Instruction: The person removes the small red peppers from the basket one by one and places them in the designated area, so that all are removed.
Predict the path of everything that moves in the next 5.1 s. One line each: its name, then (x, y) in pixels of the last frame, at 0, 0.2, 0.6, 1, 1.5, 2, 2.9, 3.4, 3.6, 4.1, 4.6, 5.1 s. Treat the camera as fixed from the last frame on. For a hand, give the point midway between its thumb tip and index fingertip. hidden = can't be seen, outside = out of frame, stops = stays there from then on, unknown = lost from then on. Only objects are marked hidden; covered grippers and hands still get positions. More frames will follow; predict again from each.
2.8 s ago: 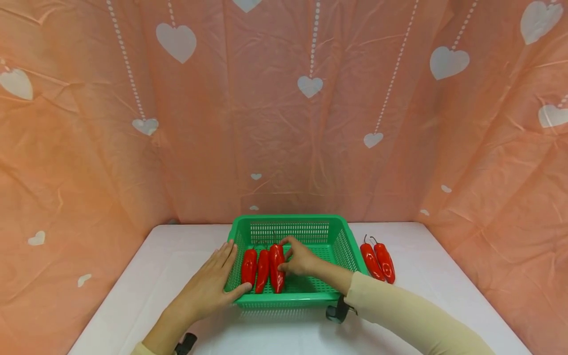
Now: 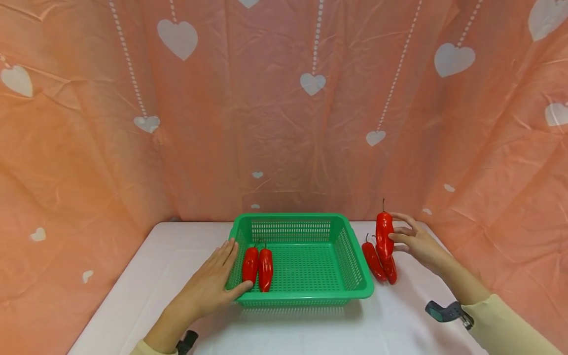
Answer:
red pepper: (384, 236) (392, 241) (401, 246) (403, 252) (402, 256) stops
right hand: (385, 225) (392, 230) (399, 236) (401, 243) (399, 248) (398, 250) (400, 253) (405, 244) (406, 241) (395, 235) (376, 228) (353, 225)

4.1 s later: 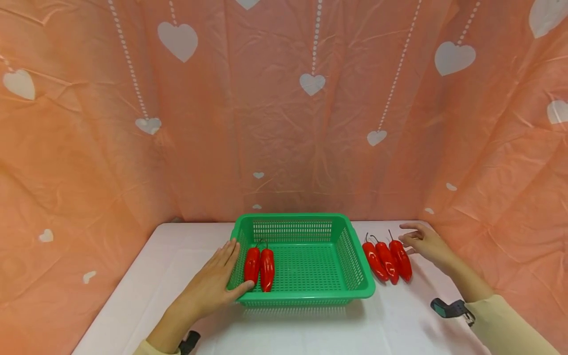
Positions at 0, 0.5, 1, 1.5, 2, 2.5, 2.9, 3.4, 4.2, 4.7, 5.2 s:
right hand: (397, 234) (377, 227) (354, 225) (333, 228) (315, 232) (302, 236) (290, 240) (279, 248) (270, 255) (267, 258) (265, 258)

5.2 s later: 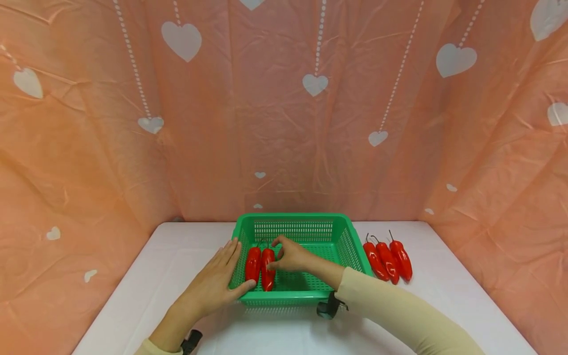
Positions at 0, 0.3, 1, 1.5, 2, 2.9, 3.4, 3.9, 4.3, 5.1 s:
red pepper: (268, 269) (268, 269) (268, 269) (268, 269) (267, 269) (268, 272) (267, 270) (274, 266) (287, 253) (324, 241)
right hand: (266, 258) (267, 258) (266, 261) (266, 261) (266, 263) (266, 266) (264, 263) (269, 254) (283, 240) (320, 227)

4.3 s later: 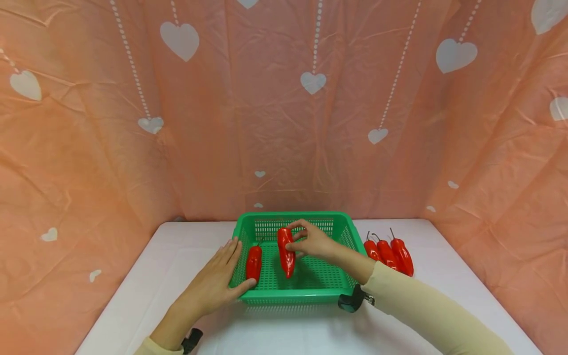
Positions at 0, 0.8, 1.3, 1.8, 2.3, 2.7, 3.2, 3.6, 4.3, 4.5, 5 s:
red pepper: (287, 251) (323, 241) (352, 235) (379, 236) (400, 241) (412, 244) (417, 250) (417, 255) stops
right hand: (283, 239) (320, 225) (351, 220) (377, 223) (400, 227) (410, 232) (418, 238) (416, 243) stops

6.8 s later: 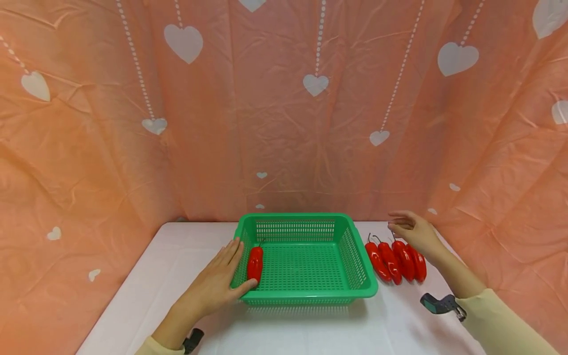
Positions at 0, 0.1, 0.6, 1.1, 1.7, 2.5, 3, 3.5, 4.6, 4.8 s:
right hand: (385, 221) (381, 220) (355, 218) (331, 220) (306, 226) (285, 228) (276, 233) (268, 242) (258, 255) (258, 256)

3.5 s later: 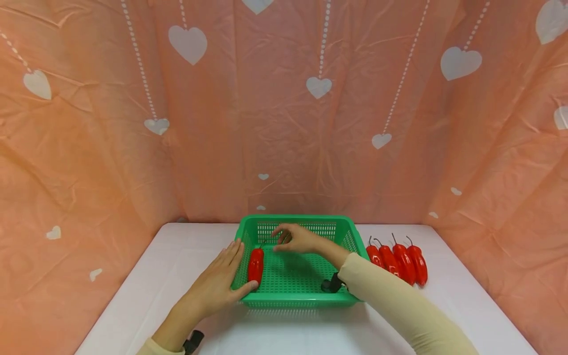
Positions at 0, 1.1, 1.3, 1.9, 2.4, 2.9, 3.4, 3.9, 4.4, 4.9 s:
red pepper: (256, 267) (256, 267) (256, 267) (256, 267) (256, 267) (256, 267) (258, 266) (268, 256) (277, 242) (296, 232)
right hand: (269, 244) (259, 257) (259, 258) (257, 259) (256, 260) (254, 259) (253, 255) (260, 244) (269, 231) (287, 221)

